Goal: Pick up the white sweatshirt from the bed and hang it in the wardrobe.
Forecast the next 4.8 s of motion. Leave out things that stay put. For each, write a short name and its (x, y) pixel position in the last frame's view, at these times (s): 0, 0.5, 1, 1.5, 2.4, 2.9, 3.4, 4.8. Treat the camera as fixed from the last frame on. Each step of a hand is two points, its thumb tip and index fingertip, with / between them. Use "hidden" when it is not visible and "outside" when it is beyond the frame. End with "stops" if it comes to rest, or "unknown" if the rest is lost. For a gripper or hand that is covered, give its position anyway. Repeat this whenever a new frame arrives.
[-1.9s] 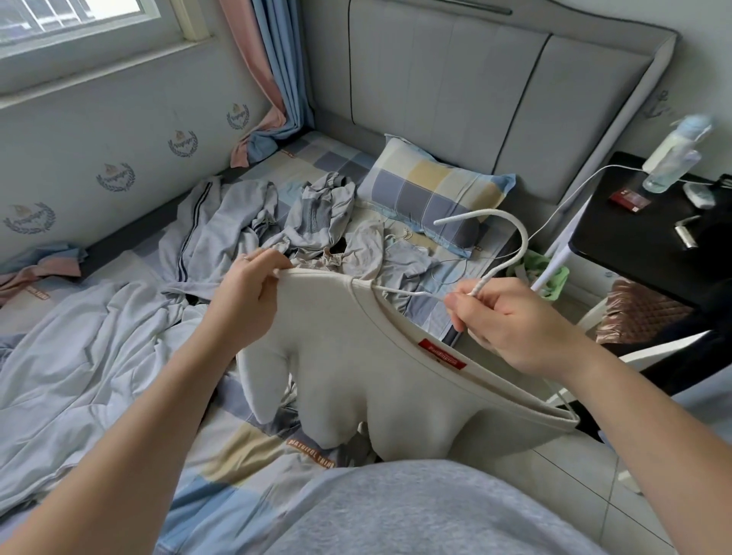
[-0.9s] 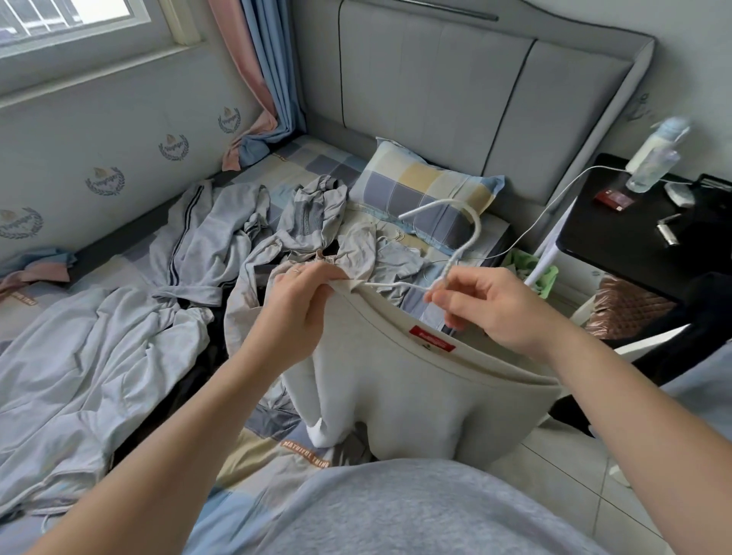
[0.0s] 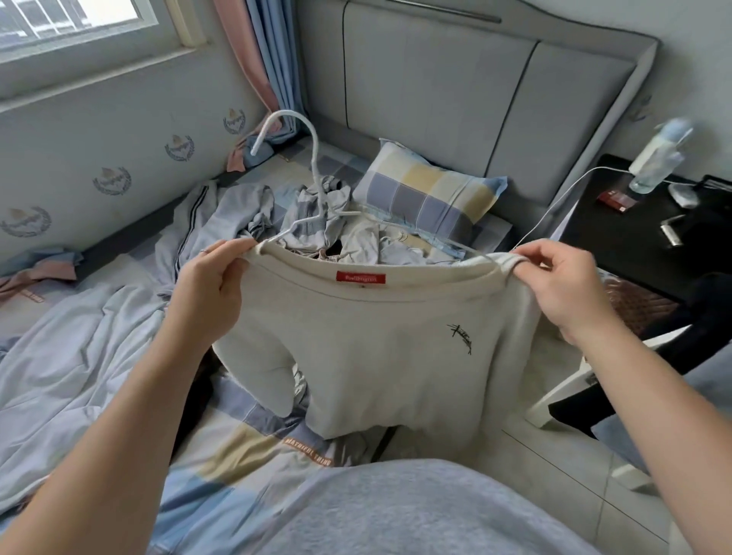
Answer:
white sweatshirt: (372, 349) (370, 343) (370, 341) (375, 331) (433, 372) (404, 374) (400, 367) (403, 348)
white wire hanger: (323, 211) (318, 196) (319, 192) (358, 219) (448, 230) (473, 253) (469, 253) (421, 226)
left hand: (233, 260)/(249, 244) (226, 253)/(241, 233) (232, 252)/(247, 234) (255, 249)/(273, 238) (323, 250)/(345, 242) (284, 254)/(306, 250) (279, 276)/(285, 261) (294, 248)/(298, 258)
right hand: (509, 260)/(505, 258) (488, 269)/(481, 256) (503, 253)/(495, 252) (513, 217)/(498, 224) (446, 232)/(443, 247) (465, 260)/(464, 285) (466, 253)/(462, 278) (551, 313)/(559, 308)

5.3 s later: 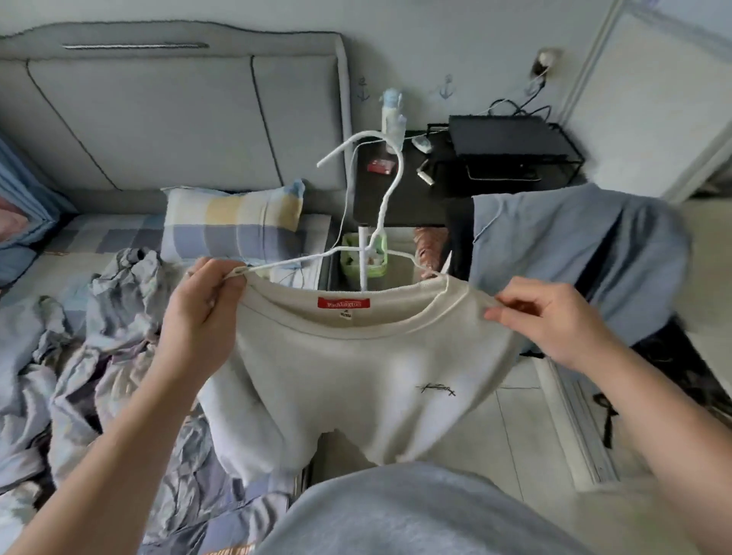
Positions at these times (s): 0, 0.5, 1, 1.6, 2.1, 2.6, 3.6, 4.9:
white sweatshirt: (349, 378) (673, 406) outside outside outside outside outside outside
white wire hanger: (374, 244) outside outside outside outside hidden hidden outside
left hand: (238, 278)/(253, 280) (587, 269)/(587, 272) outside outside outside outside outside outside
right hand: (483, 314)/(495, 321) outside outside outside outside unknown

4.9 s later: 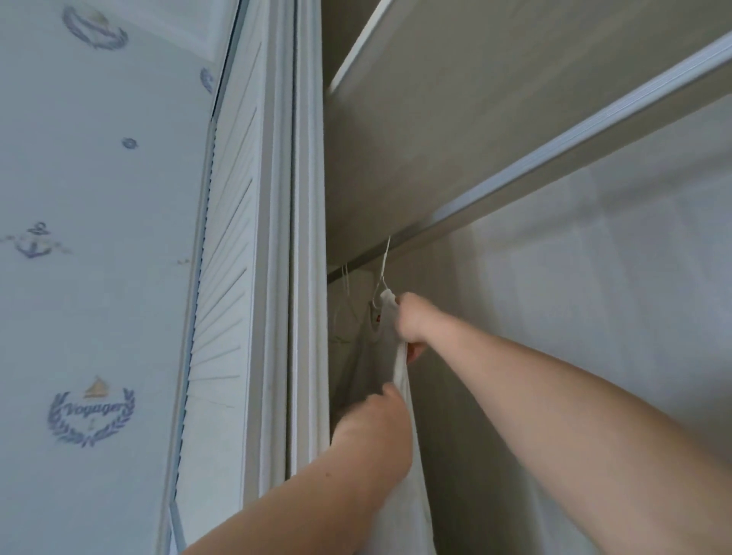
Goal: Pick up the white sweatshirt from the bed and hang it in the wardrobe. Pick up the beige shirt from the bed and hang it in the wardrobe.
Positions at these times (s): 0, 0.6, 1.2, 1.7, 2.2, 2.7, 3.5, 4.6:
white sweatshirt: (395, 423) (372, 408) outside hidden hidden hidden hidden hidden
white wire hanger: (382, 275) (370, 289) (303, 317) hidden hidden hidden hidden hidden
left hand: (389, 429)/(388, 386) (374, 467)/(378, 432) unknown
right hand: (402, 332)/(400, 329) (374, 347)/(379, 325) outside unknown

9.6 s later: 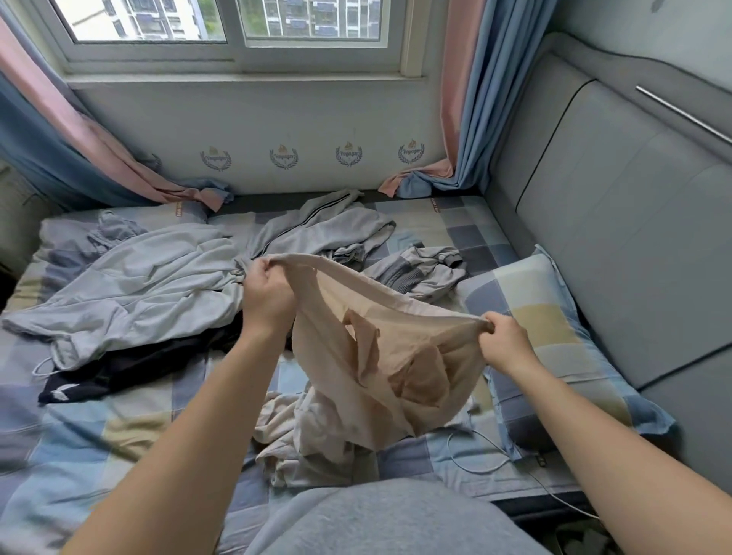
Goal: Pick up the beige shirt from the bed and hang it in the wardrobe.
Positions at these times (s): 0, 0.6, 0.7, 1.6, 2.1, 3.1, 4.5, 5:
beige shirt: (372, 366) (336, 362) (359, 369) (353, 345) (353, 379) (349, 384) (415, 369) (364, 401)
left hand: (277, 262)/(291, 266) (390, 344)/(389, 338) (355, 341)/(367, 337) (347, 244)/(371, 259) (322, 284)/(289, 265) (334, 263)/(350, 275) (337, 352)/(350, 351) (386, 317)/(368, 315)
right hand: (490, 338)/(481, 340) (416, 288)/(419, 286) (424, 278)/(428, 279) (376, 358)/(377, 347) (425, 314)/(425, 330) (386, 334)/(386, 332) (466, 290)/(446, 289) (371, 366)/(379, 322)

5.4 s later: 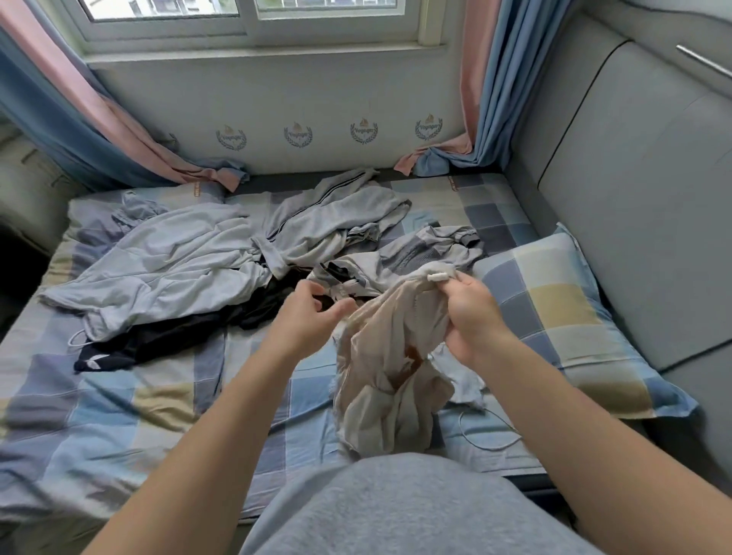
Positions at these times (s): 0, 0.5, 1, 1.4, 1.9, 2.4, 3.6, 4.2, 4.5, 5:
beige shirt: (389, 360) (405, 329) (384, 339) (367, 340) (371, 376) (387, 388) outside hidden hidden hidden
left hand: (354, 299)/(328, 298) (393, 370)/(399, 387) (308, 255)/(327, 253) (363, 248)/(387, 256) (312, 369)/(311, 364) (320, 349)/(335, 350) outside unknown
right hand: (434, 281)/(419, 275) (460, 250)/(446, 232) (514, 275)/(487, 277) (379, 343)/(372, 367) (452, 335)/(448, 334) (474, 373)/(467, 364) outside unknown

